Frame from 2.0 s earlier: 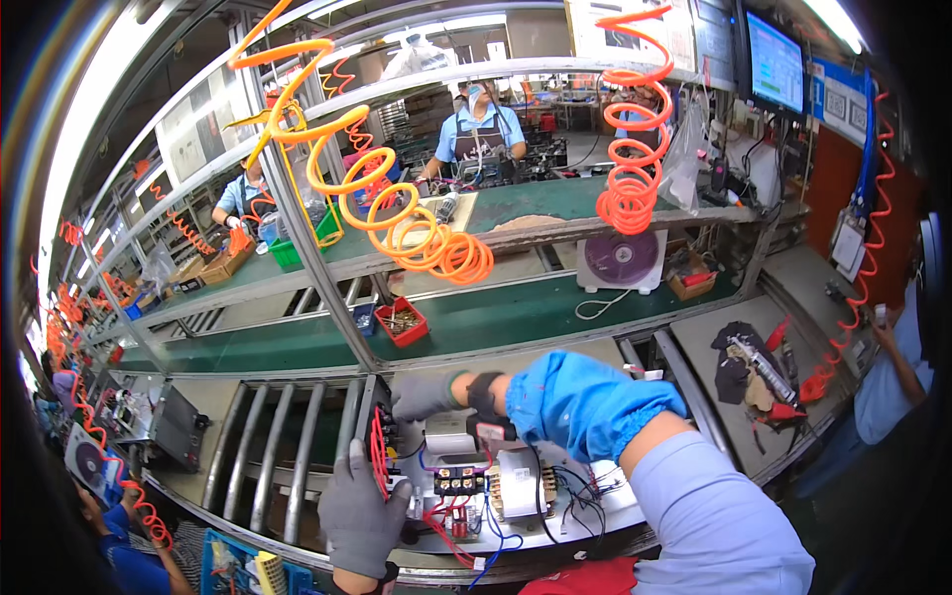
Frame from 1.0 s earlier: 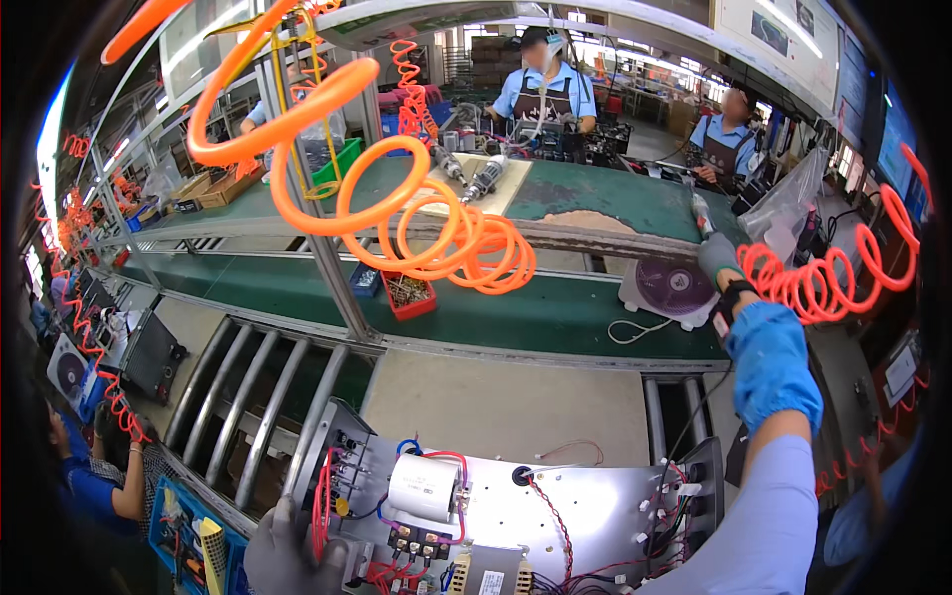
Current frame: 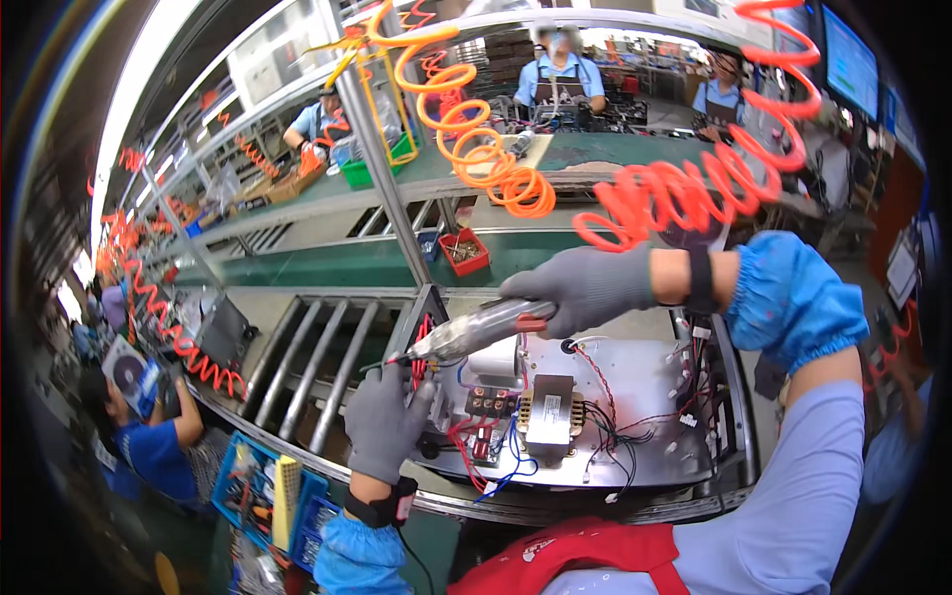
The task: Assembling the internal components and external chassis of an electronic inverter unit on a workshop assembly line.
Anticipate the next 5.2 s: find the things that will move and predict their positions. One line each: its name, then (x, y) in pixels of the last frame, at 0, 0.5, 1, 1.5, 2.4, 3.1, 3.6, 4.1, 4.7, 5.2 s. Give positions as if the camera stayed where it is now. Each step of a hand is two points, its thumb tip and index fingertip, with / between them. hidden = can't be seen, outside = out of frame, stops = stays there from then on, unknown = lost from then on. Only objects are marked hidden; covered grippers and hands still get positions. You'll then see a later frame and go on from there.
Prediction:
gray pneumatic screwdriver with red hose: (479, 327) (393, 303) (556, 352) (662, 373) (747, 325) (592, 323) (615, 265) (635, 153) (631, 146) (631, 146)
left hand: (432, 389)/(399, 364) (311, 350)/(325, 339) (383, 364)/(472, 310) (599, 335)/(618, 356) (711, 246)/(761, 260) (556, 350)/(554, 349) (413, 344)/(392, 329) (411, 365)/(392, 361) (434, 381)/(397, 349) (450, 386)/(411, 350)
right hand: (536, 337)/(514, 302) (443, 308)/(411, 267) (641, 368)/(607, 302) (718, 396)/(725, 325) (823, 329)/(807, 277) (646, 355)/(603, 296) (658, 293)/(624, 244) (653, 159)/(649, 137) (518, 282)/(497, 274) (512, 180)/(517, 180)

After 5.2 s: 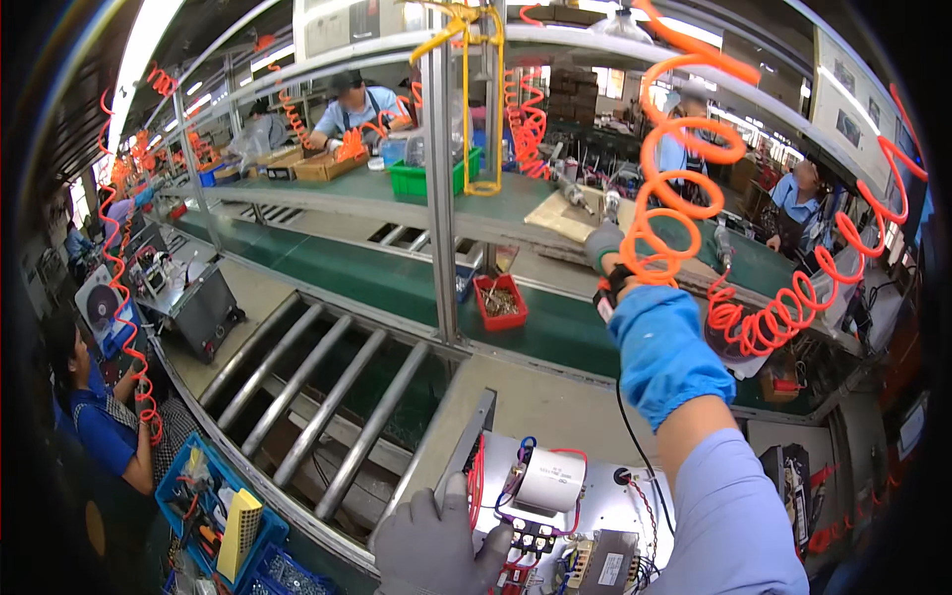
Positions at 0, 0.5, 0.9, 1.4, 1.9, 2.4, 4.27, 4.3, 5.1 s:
open metal inverter chassis with wiring: (602, 535) (606, 539) (617, 549) (617, 549) (617, 549) (587, 528) stops
silver pneumatic driver with orange hose: (610, 210) (585, 238) (465, 364) (697, 593) (667, 493) (602, 469) (574, 473) stops
left hand: (500, 534)/(459, 483) (500, 530)/(454, 475) (476, 497)/(425, 444) (678, 535)/(686, 548) (644, 492)/(628, 496) (473, 453)/(424, 416) (462, 460)/(434, 433) (461, 460)/(434, 434) (453, 464)/(431, 436)
right hand: (591, 247)/(597, 249) (620, 256)/(609, 268) (557, 374)/(556, 343) outside/(704, 492) (664, 522)/(643, 431) (594, 493)/(567, 423) (591, 499)/(547, 432) (592, 499)/(548, 432) (568, 502)/(544, 435)

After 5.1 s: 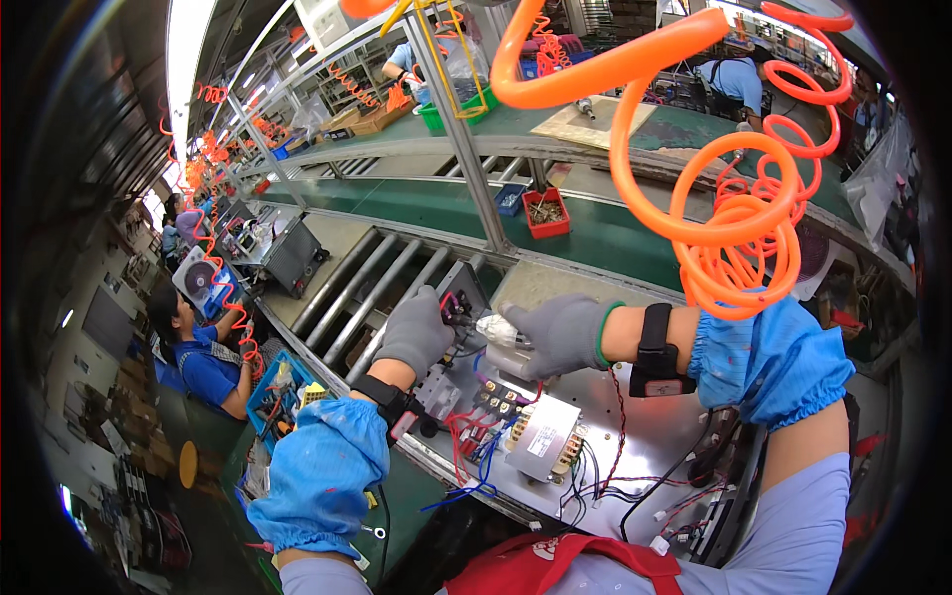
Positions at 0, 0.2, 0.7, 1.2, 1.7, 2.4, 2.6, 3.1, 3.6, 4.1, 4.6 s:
open metal inverter chassis with wiring: (573, 425) (571, 425) (572, 428) (572, 427) (571, 429) (568, 432) (570, 433) (573, 421) (573, 399) (572, 421) (594, 420)
silver pneumatic driver with orange hose: (503, 330) (504, 332) (504, 332) (507, 330) (509, 336) (499, 340) (500, 340) (597, 158) (658, 124) stops
left hand: (443, 330)/(428, 307) (442, 332)/(427, 310) (445, 318)/(429, 310) (446, 316)/(427, 309) (444, 317)/(427, 311) (442, 314)/(430, 307) (444, 312)/(431, 306) (412, 396)/(404, 365) (413, 412)/(394, 366) (393, 385)/(407, 360) (384, 375)/(388, 354)
right hand: (515, 364)/(511, 305) (518, 364)/(513, 304) (539, 366)/(516, 309) (551, 370)/(521, 307) (558, 377)/(527, 316) (540, 379)/(507, 317) (551, 379)/(508, 317) (619, 187)/(612, 150) (625, 128)/(625, 127) (423, 292)/(427, 282) (823, 523)/(833, 507)

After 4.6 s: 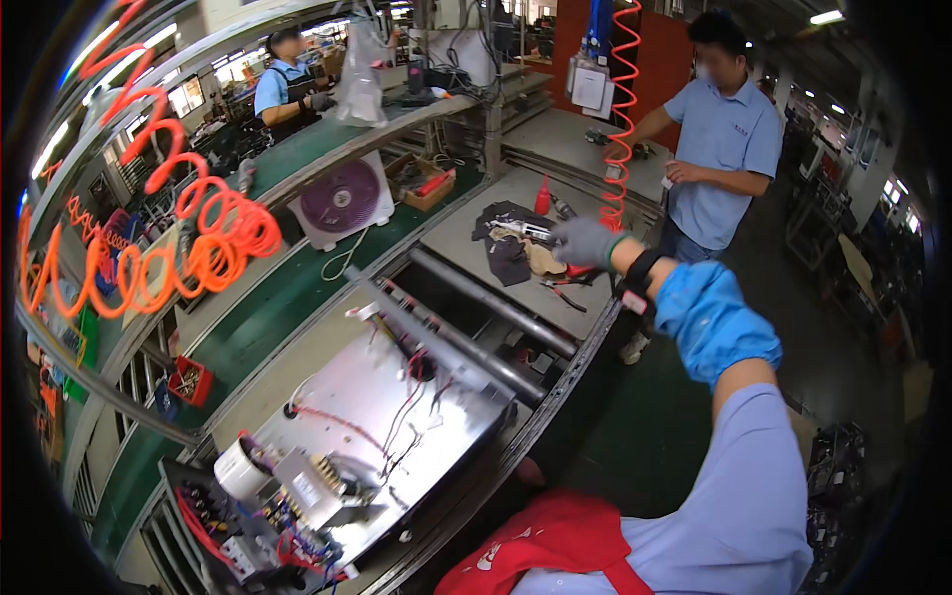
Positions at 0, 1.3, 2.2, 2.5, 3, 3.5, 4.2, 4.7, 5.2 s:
open metal inverter chassis with wiring: (339, 446) (339, 443) (320, 469) (310, 451) (311, 453) (335, 449) (302, 464) stops
red glue bottle with long nozzle: (580, 269) (525, 217) (206, 468) (203, 464) (202, 466) (207, 458) (212, 475) (211, 477) (214, 485)
left hand: (230, 588)/(214, 574) (223, 562)/(201, 559) (238, 586)/(212, 573) stops
right hand: (559, 255)/(552, 244) (555, 202)/(532, 211) (210, 477)/(215, 434) (209, 478)/(211, 441) (209, 480)/(209, 444) (210, 471)/(217, 432) (218, 488)/(218, 448) (218, 492)/(213, 449) (221, 498)/(219, 461)

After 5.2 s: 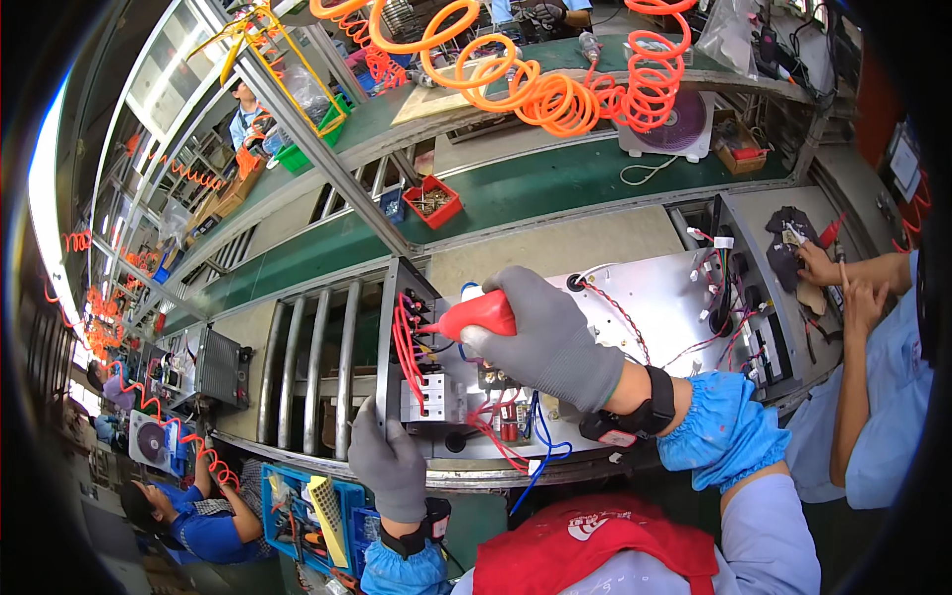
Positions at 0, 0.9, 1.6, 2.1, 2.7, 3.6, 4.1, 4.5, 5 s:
open metal inverter chassis with wiring: (580, 342) (584, 346) (602, 337) (600, 349) (584, 346) (576, 348) stops
red glue bottle with long nozzle: (476, 317) (606, 300) (593, 308) (689, 425) (643, 509) (620, 455) (621, 446) (617, 445) (608, 455)
left hand: (390, 422)/(372, 397) (421, 348)/(400, 342) (445, 356)/(422, 337) (417, 334)/(400, 306) (399, 349)/(381, 316) (384, 352)/(370, 320) (386, 354)/(369, 319) stops
right hand: (474, 334)/(496, 295) (639, 294)/(622, 294) (625, 309)/(607, 312) (703, 449)/(711, 398) (652, 523)/(665, 478) (616, 473)/(638, 436) (615, 464)/(639, 427) (611, 464)/(636, 429) (602, 477)/(630, 442)

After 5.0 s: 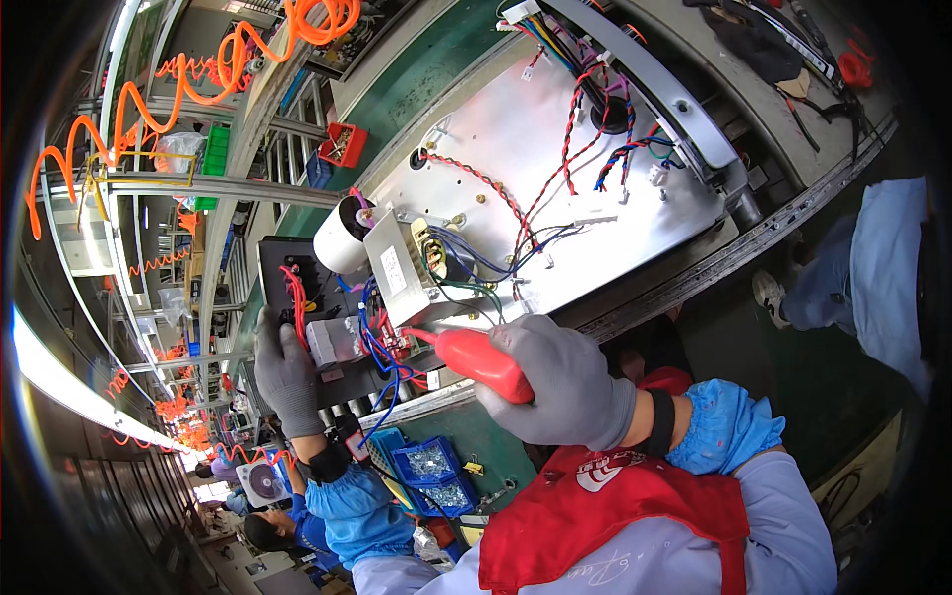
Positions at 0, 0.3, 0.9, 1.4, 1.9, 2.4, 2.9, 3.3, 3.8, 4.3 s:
open metal inverter chassis with wiring: (476, 223) (477, 224) (471, 223) (464, 227) (446, 207) (483, 181) (467, 173) (467, 171) (469, 179) (469, 181)
red glue bottle with long nozzle: (478, 360) (476, 353) (545, 365) (818, 111) (703, 25) (762, 29) (668, 41) (662, 41) (674, 45) (684, 76)
left hand: (282, 326)/(264, 304) (282, 329)/(267, 312) (282, 335)/(271, 311) (278, 339)/(270, 289) (278, 277)/(274, 237) (298, 295)/(278, 270) (287, 302)/(271, 272) (283, 298)/(268, 269) (285, 305)/(271, 274) (276, 299)/(264, 272)
right hand: (490, 386)/(498, 338) (483, 381)/(496, 330) (565, 391)/(578, 326) (853, 167)/(839, 140) (725, 44)/(738, 43) (774, 83)/(822, 25) (679, 78)/(709, 21) (678, 75)/(704, 18) (680, 80)/(718, 32) (687, 105)/(723, 64)

